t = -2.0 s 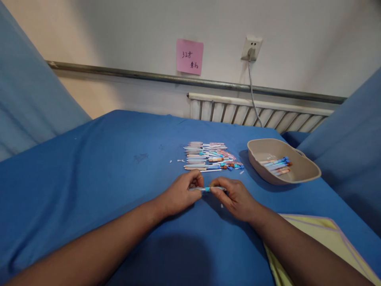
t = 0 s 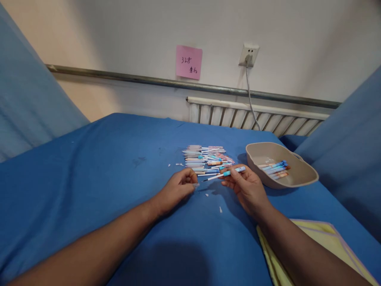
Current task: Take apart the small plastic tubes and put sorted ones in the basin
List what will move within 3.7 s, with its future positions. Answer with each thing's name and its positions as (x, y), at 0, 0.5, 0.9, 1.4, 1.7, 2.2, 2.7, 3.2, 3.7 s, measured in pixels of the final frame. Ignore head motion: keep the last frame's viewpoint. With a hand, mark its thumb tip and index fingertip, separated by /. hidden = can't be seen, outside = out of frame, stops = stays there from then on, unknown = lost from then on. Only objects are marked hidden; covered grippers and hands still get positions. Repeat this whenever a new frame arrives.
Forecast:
pen barrel with turquoise band: (234, 172) (233, 173) (234, 172) (227, 177) (221, 181) (242, 168) (222, 186) stops
translucent gray pen cap: (195, 185) (196, 185) (196, 186) (198, 189) (199, 190) (197, 187) (194, 196) (197, 202) (197, 205)
thin white pen refill: (215, 177) (214, 180) (215, 179) (211, 184) (208, 186) (210, 179) (208, 187) (206, 192) (206, 194)
left hand: (199, 187)/(195, 185) (199, 187)/(196, 185) (199, 188)/(197, 186) (202, 194)/(206, 190) (201, 195)/(207, 191) (199, 190)/(205, 185) (205, 194)/(208, 189) (207, 196)/(210, 190) (208, 197)/(210, 190)
right hand: (232, 170)/(231, 172) (230, 171)/(230, 172) (232, 171)/(231, 172) (223, 178)/(222, 178) (217, 181)/(216, 181) (239, 167)/(236, 168) (219, 189)/(215, 185) (218, 188)/(216, 187) (216, 191)/(214, 189)

